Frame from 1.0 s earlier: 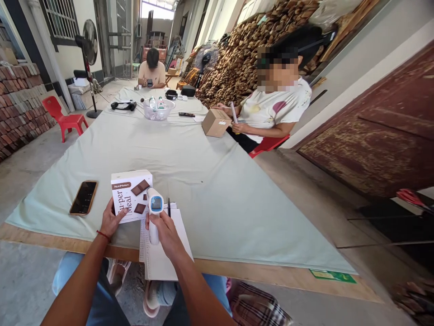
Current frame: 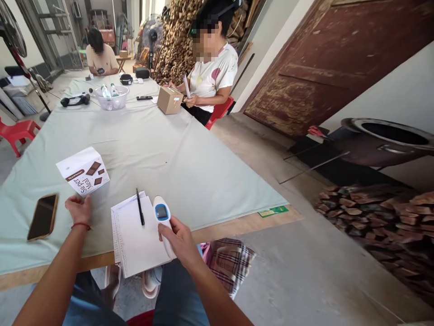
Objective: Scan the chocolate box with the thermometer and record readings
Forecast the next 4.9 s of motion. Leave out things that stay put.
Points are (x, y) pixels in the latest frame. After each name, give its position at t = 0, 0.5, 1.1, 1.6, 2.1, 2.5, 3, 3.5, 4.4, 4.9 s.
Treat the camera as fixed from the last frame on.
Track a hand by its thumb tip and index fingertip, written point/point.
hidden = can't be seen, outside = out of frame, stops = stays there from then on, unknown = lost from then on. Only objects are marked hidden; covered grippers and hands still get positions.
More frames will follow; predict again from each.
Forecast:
white and blue infrared thermometer: (163, 218) (171, 198) (177, 206) stops
black pen: (140, 207) (140, 207) (140, 208) (136, 211) (136, 212) (135, 214) (132, 215) (129, 215) (125, 215) (122, 217)
left hand: (89, 195)/(76, 196) (119, 225)/(118, 212) (123, 227)/(120, 214) (124, 227)/(121, 216) (126, 228)/(124, 219) stops
right hand: (159, 224)/(156, 225) (173, 206)/(173, 195) (142, 206)/(135, 200) (128, 204)/(125, 205) (128, 213)/(130, 213) (128, 216)/(129, 217) stops

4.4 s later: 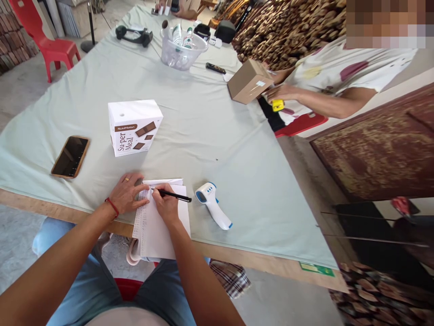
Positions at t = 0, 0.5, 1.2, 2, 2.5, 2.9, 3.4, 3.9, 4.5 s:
white chocolate box: (134, 128) (134, 128) (134, 128) (134, 128) (134, 128) (134, 128) (134, 128) (130, 126) (131, 165)
white and blue infrared thermometer: (212, 205) (212, 205) (212, 205) (212, 205) (212, 205) (212, 205) (212, 205) (211, 198) (174, 217)
black pen: (172, 195) (172, 195) (173, 194) (176, 194) (174, 194) (184, 199) (176, 191) stops
left hand: (146, 200)/(148, 190) (147, 201)/(148, 190) (147, 200)/(148, 190) (146, 200)/(148, 190) (147, 200)/(148, 190) (145, 200)/(147, 190) (143, 197)/(144, 187) (124, 153)/(98, 135) (118, 173)/(111, 163)
right hand: (156, 191)/(156, 192) (157, 190)/(156, 192) (157, 190)/(157, 192) (159, 191)/(158, 192) (158, 191)/(158, 193) (171, 185)/(167, 182) (190, 188)/(181, 174) (206, 205)/(209, 198) (163, 228)/(164, 218)

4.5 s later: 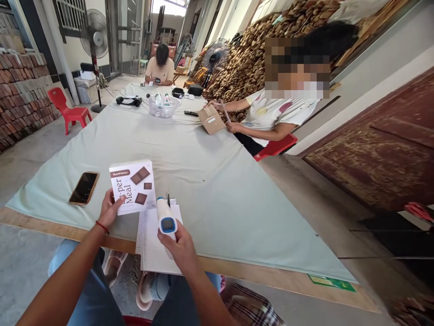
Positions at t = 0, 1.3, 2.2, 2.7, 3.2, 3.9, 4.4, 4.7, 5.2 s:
white chocolate box: (133, 187) (136, 191) (136, 190) hidden hidden (130, 165) stops
white and blue infrared thermometer: (167, 224) (149, 219) (160, 221) (206, 226) (205, 220) (200, 209) (207, 218) stops
black pen: (169, 200) (169, 200) (169, 200) (169, 200) (169, 200) (169, 200) (176, 204) (181, 213) (172, 211)
right hand: (159, 233)/(161, 228) (138, 221)/(141, 233) (152, 225)/(153, 229) (196, 227)/(195, 232) (198, 224)/(197, 221) (197, 215)/(197, 206) (175, 209)/(169, 197) (174, 204)/(169, 203) (159, 211)/(159, 210)

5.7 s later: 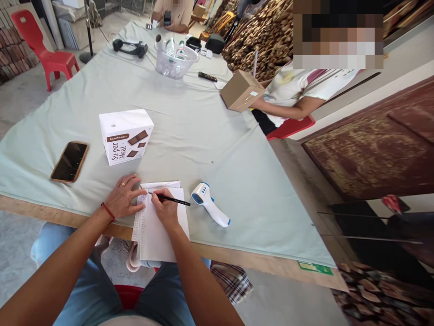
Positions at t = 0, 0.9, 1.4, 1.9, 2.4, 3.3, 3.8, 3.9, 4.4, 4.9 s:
black pen: (171, 198) (170, 199) (173, 198) (171, 198) (171, 198) (172, 199) (172, 199) (172, 199) (176, 196) (184, 196)

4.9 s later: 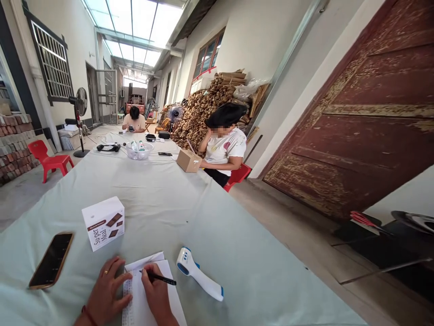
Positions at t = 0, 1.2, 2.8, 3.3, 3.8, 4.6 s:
white chocolate box: (104, 223) (104, 223) (107, 223) (111, 259) (111, 270) (112, 271)
white and blue infrared thermometer: (198, 273) (198, 273) (195, 271) (177, 298) (126, 277) (127, 277)
left hand: (128, 293)/(131, 278) (135, 297)/(136, 280) (108, 244)/(84, 232) (103, 265)/(98, 256) (105, 285)/(100, 264) (106, 285)/(101, 265)
right hand: (144, 270)/(143, 273) (147, 279)/(147, 281) (200, 284)/(202, 270) (168, 304)/(158, 289) (119, 288)/(118, 288) (119, 286)/(120, 289)

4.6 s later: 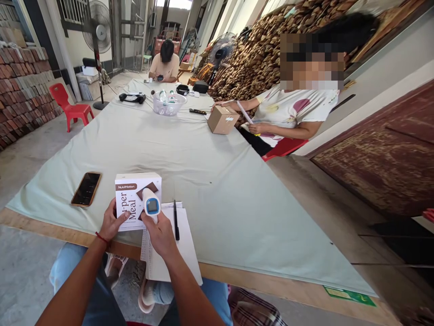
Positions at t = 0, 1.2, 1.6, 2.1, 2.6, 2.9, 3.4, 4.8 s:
white chocolate box: (138, 200) (131, 178) (138, 159) (139, 164) stops
white and blue infrared thermometer: (151, 206) (231, 232) (235, 236) (201, 213) (209, 218) stops
left hand: (130, 211)/(124, 198) (125, 193)/(118, 185) (132, 174)/(121, 165) (149, 215)/(146, 201) (155, 224)/(152, 207) stops
right hand: (143, 212)/(142, 215) (219, 234)/(212, 235) (226, 237)/(217, 236) (200, 223)/(204, 211) (181, 214)/(182, 213) (177, 211)/(171, 205) (167, 208)/(161, 208) (161, 217)/(161, 218)

